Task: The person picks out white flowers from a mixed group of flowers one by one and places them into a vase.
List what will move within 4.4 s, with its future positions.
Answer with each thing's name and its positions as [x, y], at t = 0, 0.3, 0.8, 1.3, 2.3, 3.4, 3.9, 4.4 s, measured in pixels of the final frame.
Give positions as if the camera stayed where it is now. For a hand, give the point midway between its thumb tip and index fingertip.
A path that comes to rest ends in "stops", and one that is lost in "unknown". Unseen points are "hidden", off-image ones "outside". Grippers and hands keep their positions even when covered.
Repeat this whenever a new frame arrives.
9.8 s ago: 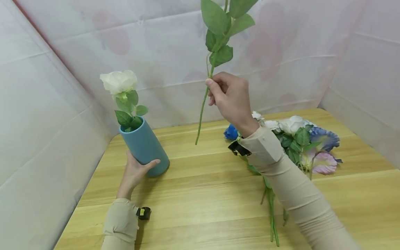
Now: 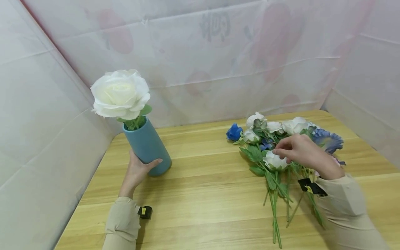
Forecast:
white rose with shorter stem: [275, 164] [275, 164] [275, 164] [272, 162] [274, 152] [279, 137] [270, 135] [270, 131]
right hand: [278, 154] [279, 162] [281, 177] [282, 180] [281, 174] [283, 152] [279, 148] [279, 149]

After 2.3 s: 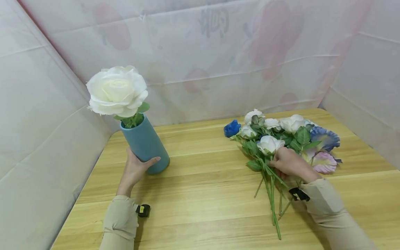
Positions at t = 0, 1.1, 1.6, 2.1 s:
white rose with shorter stem: [271, 149] [276, 133] [267, 132] [267, 127]
right hand: [277, 170] [279, 148] [276, 144] [275, 145]

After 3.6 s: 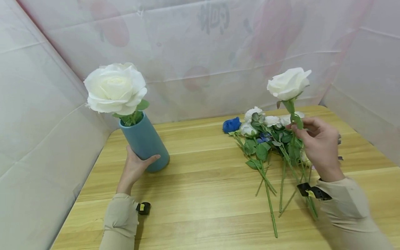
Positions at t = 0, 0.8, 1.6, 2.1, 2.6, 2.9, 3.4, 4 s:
white rose with shorter stem: [289, 99] [304, 96] [299, 82] [297, 74] [290, 61] [283, 56] [270, 51] [254, 48]
right hand: [297, 125] [291, 125] [291, 116] [288, 111] [278, 101] [271, 95] [259, 90] [245, 89]

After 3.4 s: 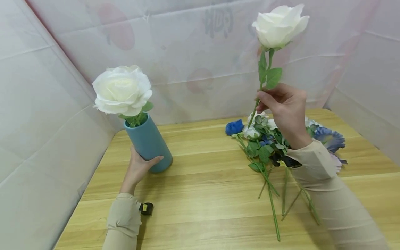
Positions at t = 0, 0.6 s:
white rose with shorter stem: [271, 53] [255, 50]
right hand: [261, 91] [247, 90]

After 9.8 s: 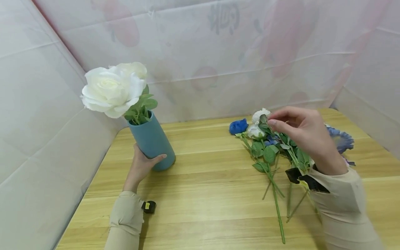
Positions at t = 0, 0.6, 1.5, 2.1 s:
right hand: [272, 121] [277, 121] [271, 142] [275, 166]

